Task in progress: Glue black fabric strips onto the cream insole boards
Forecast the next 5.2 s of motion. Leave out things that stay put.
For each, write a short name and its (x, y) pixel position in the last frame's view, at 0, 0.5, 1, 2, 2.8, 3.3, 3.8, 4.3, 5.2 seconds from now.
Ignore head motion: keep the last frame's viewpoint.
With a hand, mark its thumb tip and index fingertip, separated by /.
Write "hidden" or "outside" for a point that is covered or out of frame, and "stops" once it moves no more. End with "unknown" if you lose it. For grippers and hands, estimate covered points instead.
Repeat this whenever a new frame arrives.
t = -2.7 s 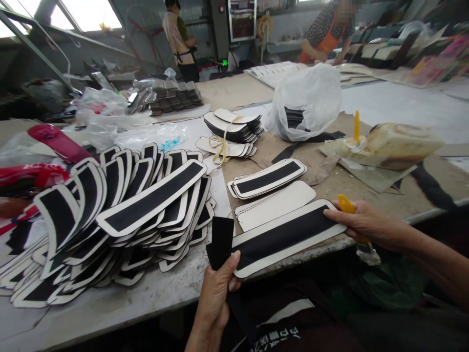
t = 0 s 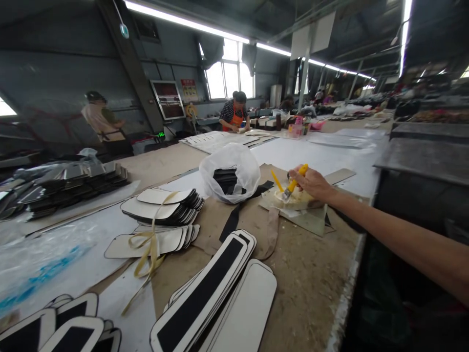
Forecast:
yellow-handled glue brush: (295, 182) (289, 183) (321, 192) outside (294, 300) (295, 343) outside outside outside
right hand: (291, 170)/(292, 177) (280, 187)/(281, 190) (314, 187)/(312, 192) outside (291, 304)/(288, 299) (291, 342)/(281, 340) outside outside outside

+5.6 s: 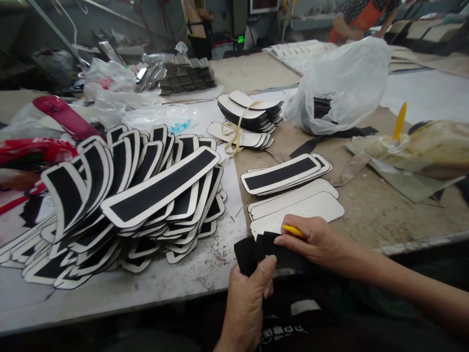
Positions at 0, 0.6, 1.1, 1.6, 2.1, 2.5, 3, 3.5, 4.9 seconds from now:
yellow-handled glue brush: (295, 232) (332, 244) (324, 239) (272, 223) (267, 222) (265, 224) (351, 213) (351, 206) (357, 201)
black fabric strip: (293, 254) (332, 267) (330, 267) (304, 240) (300, 237) (299, 237) (296, 230) (289, 226) (292, 226)
black fabric strip: (245, 256) (243, 269) (233, 314) (245, 277) (247, 275) (247, 271) (254, 283) (255, 276) (258, 280)
left hand: (269, 253)/(264, 264) (246, 272)/(245, 266) (216, 265)/(219, 285) (254, 238)/(250, 241) (257, 235)/(250, 242) (260, 233)/(250, 242) stops
right hand: (278, 239)/(294, 245) (309, 249)/(325, 256) (307, 247)/(325, 252) (266, 232)/(275, 235) (264, 229)/(269, 229) (263, 229)/(267, 229) (334, 219)/(341, 224) (324, 206)/(332, 209) (341, 198)/(349, 209)

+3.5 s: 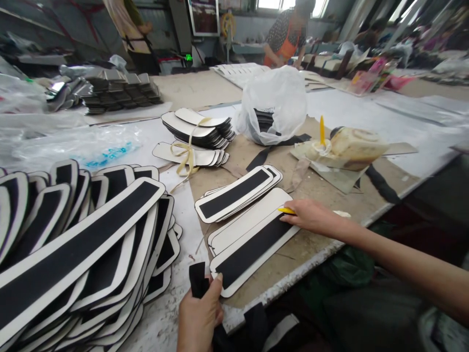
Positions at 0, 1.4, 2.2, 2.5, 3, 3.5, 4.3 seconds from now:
yellow-handled glue brush: (304, 212) (307, 207) (332, 240) (336, 248) (341, 251) (338, 248) (341, 253)
cream insole board: (255, 248) (255, 248) (268, 273) (269, 280) (274, 280) (268, 285) (275, 283)
black fabric strip: (255, 248) (257, 249) (267, 270) (268, 274) (274, 276) (266, 281) (273, 277)
black fabric strip: (224, 332) (227, 337) outside outside (186, 329) (183, 328) outside
left hand: (223, 270)/(212, 283) (224, 270)/(213, 283) (219, 297)/(216, 298) (215, 308)/(207, 309) (216, 311)/(207, 326) (221, 310)/(202, 334) (221, 309)/(205, 330)
right hand: (283, 217)/(290, 218) (294, 207)/(303, 216) (303, 234)/(311, 240) (306, 238)/(309, 244) (308, 238)/(315, 245) (307, 240)/(312, 244) (315, 238)/(313, 241)

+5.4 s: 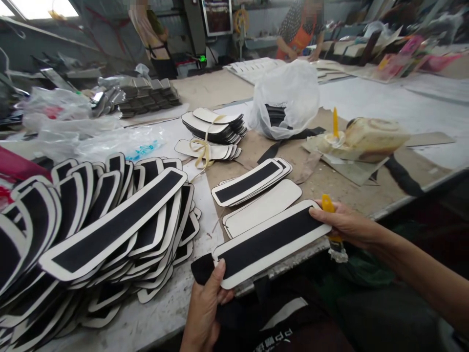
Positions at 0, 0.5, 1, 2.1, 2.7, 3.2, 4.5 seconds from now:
yellow-handled glue brush: (332, 227) (330, 222) (335, 224) (335, 225) (328, 211) (298, 248) (323, 185)
cream insole board: (270, 243) (267, 245) (269, 244) (273, 239) (265, 240) (267, 238) (259, 202)
black fabric strip: (270, 242) (267, 243) (269, 242) (273, 239) (265, 238) (265, 237) (259, 202)
black fabric strip: (238, 313) (245, 309) (245, 316) (243, 313) (248, 310) (247, 313) (223, 264)
left hand: (226, 260)/(219, 273) (226, 256)/(221, 256) (226, 256)/(221, 257) (229, 260)/(223, 271) (234, 255)/(226, 270) (234, 251)/(227, 265) (216, 217)/(210, 235)
right hand: (310, 212)/(309, 218) (303, 215)/(306, 219) (306, 216)/(310, 220) (310, 214)/(311, 218) (307, 215)/(304, 204) (280, 247)/(267, 240) (298, 172)/(310, 181)

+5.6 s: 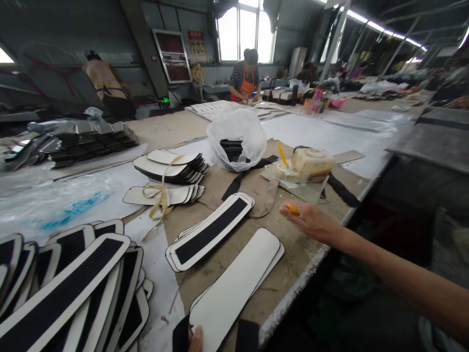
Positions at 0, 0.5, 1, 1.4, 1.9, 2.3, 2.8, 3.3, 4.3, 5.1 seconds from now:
yellow-handled glue brush: (294, 210) (295, 176) (311, 189) (245, 292) (269, 256) (279, 243) (255, 304) (250, 334) outside (296, 331)
black fabric strip: hidden hidden hidden outside outside outside outside outside outside (274, 287)
right hand: (282, 209)/(286, 216) (291, 176)/(290, 176) (307, 186)/(304, 189) (246, 278)/(245, 281) (265, 254)/(267, 254) (276, 245)/(272, 243) (256, 312)/(245, 309) (255, 341)/(241, 337) outside (269, 287)/(277, 287)

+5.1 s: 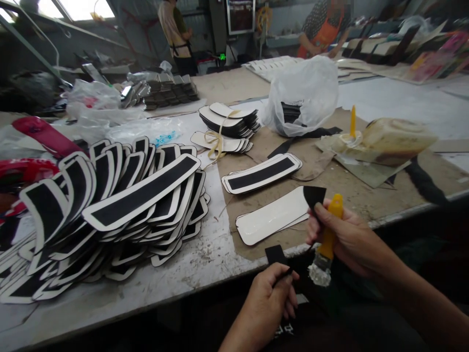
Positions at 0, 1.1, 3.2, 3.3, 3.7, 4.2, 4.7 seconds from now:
yellow-handled glue brush: (328, 240) (252, 217) (318, 184) (315, 185) (329, 182) (336, 201) (345, 212)
cream insole board: (275, 215) (275, 215) (275, 215) (275, 215) (279, 209) (279, 221) (281, 230)
black fabric strip: (317, 210) (276, 224) (270, 219) (271, 215) (278, 209) (279, 220) (281, 230)
left hand: (293, 275)/(298, 281) (242, 230)/(240, 239) unknown
right hand: (315, 206)/(317, 214) (250, 224)/(256, 224) (307, 182)/(309, 189) (306, 184)/(308, 188) (304, 182)/(316, 187) (310, 193)/(318, 196) (316, 199)/(325, 202)

